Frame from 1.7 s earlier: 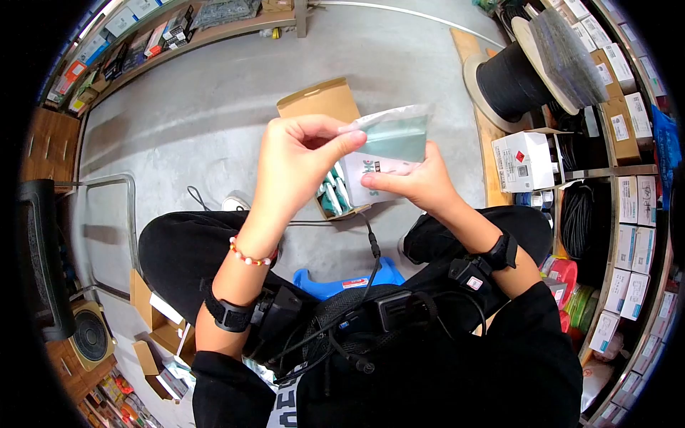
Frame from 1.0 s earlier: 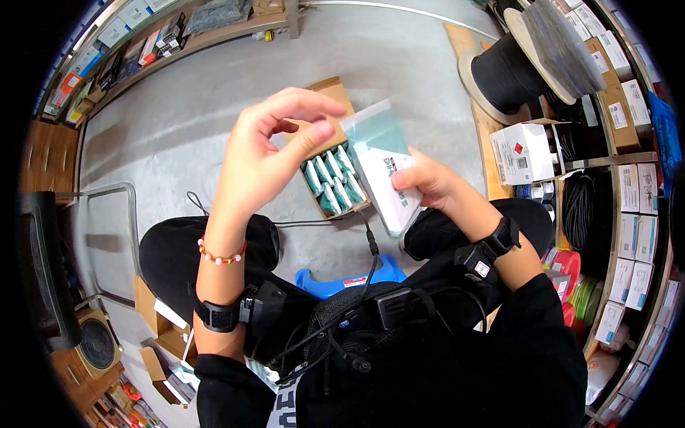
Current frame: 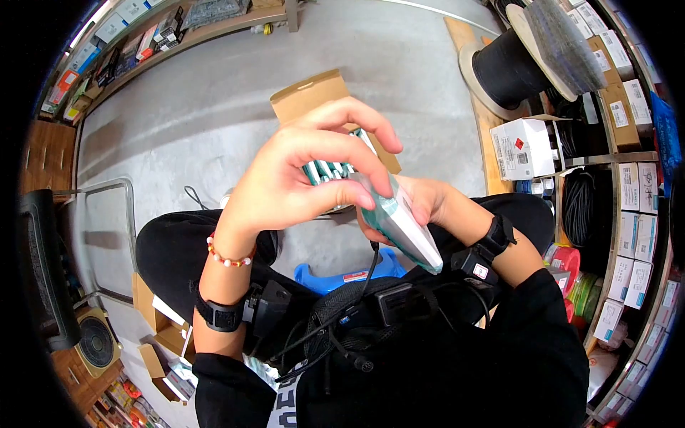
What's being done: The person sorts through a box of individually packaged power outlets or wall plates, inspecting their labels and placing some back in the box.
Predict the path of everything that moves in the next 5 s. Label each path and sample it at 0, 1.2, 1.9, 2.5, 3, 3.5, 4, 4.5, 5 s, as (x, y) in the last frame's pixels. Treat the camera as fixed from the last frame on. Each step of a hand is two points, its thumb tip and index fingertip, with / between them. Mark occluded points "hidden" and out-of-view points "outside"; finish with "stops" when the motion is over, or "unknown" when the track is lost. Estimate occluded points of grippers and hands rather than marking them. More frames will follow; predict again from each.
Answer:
white wall plate in teal and clear plastic bag: (400, 223) (401, 221) (394, 218) (401, 237) (402, 231) (403, 224) (385, 134) (381, 134) (367, 140)
left hand: (371, 205)/(381, 190) (378, 172)/(378, 172) (374, 142)/(369, 151) (377, 156)/(379, 159) (384, 161)/(380, 160) (379, 167)/(377, 161) (349, 103)/(341, 109) (340, 108)/(339, 114) (341, 112)/(338, 122)
right hand: (422, 223)/(355, 209) (417, 217)/(353, 207) (418, 201)/(338, 207) (422, 223)/(337, 229) (429, 218)/(350, 223) (433, 224)/(359, 221) (379, 168)/(360, 127) (369, 166)/(364, 127) (394, 112)/(379, 113)

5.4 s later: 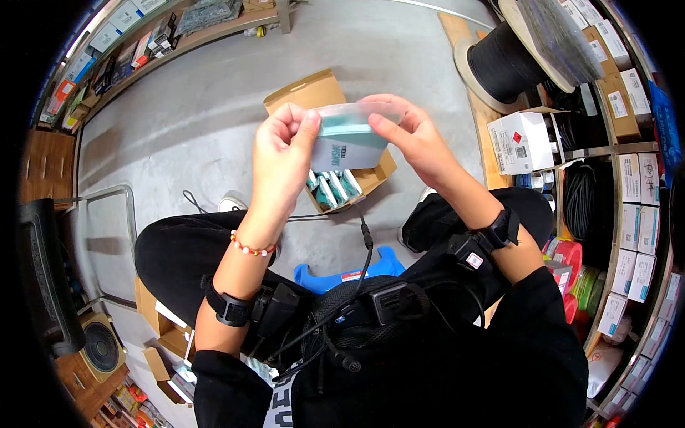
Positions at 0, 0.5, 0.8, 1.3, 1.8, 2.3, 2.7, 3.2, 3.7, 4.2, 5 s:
white wall plate in teal and clear plastic bag: (349, 139) (352, 159) (344, 148) (342, 165) (349, 164) (360, 138) (360, 140) (359, 144) (356, 150) (351, 163) (343, 159)
left hand: (317, 112)/(318, 126) (321, 122)/(324, 133) (303, 118)/(313, 119) (316, 126)/(326, 131) (317, 125)/(329, 129) (341, 127)/(346, 121) (343, 134)/(349, 123) (349, 151)/(345, 118) (344, 154)/(340, 115) (346, 158)/(343, 145) (341, 131)/(338, 120)
right hand: (373, 112)/(357, 110) (366, 118)/(352, 125) (356, 188)/(329, 133) (358, 175)/(329, 128) (358, 183)/(332, 126) (365, 167)/(375, 106) (364, 170)/(373, 109) (363, 171)/(368, 109) (361, 175)/(360, 114) (351, 194)/(337, 128) (348, 192)/(340, 113)

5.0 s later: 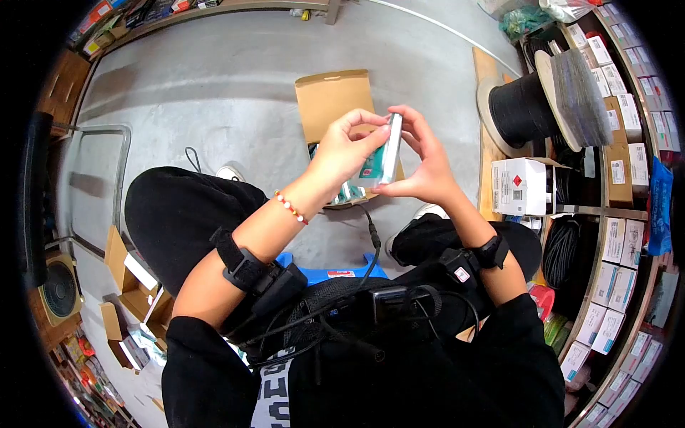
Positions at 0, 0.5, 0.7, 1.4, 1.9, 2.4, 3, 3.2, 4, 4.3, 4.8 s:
white wall plate in teal and clear plastic bag: (381, 154) (389, 150) (384, 147) (376, 131) (378, 154) (374, 176) (367, 178) stops
cardboard box with pink lid: (340, 134) (340, 134) (340, 134) (340, 134) (340, 134) (340, 134) (340, 134) (340, 134) (340, 134) (340, 134) (349, 158)
left hand: (388, 128)/(382, 118) (397, 124)/(393, 126) (400, 129)/(367, 111) (395, 150)/(360, 88) (381, 127)/(337, 81) (315, 96)/(296, 63) (308, 99)/(297, 72) (309, 100)/(299, 76) (318, 106)/(314, 88) (325, 105)/(317, 89) (308, 162)/(305, 155)
right hand: (378, 186)/(392, 111) (407, 201)/(408, 96) (423, 139)/(407, 97) (409, 132)/(399, 125) (396, 136)/(393, 135) (380, 162)/(386, 162) (371, 162)/(378, 161) (365, 165)/(374, 163) (371, 190)/(379, 183) (370, 190)/(379, 184) (392, 159)/(392, 157)

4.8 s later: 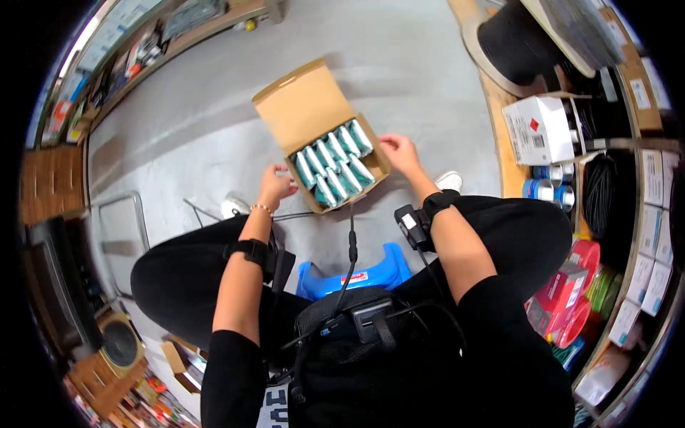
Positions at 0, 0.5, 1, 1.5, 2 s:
left hand: (292, 176)/(287, 169) (306, 172)/(276, 144) (290, 185)/(299, 164) (324, 192)/(317, 210) (323, 207)/(315, 212)
right hand: (379, 143)/(379, 140) (382, 168)/(368, 152) (386, 155)/(381, 159) (376, 172)/(384, 174) (378, 171)/(385, 170)

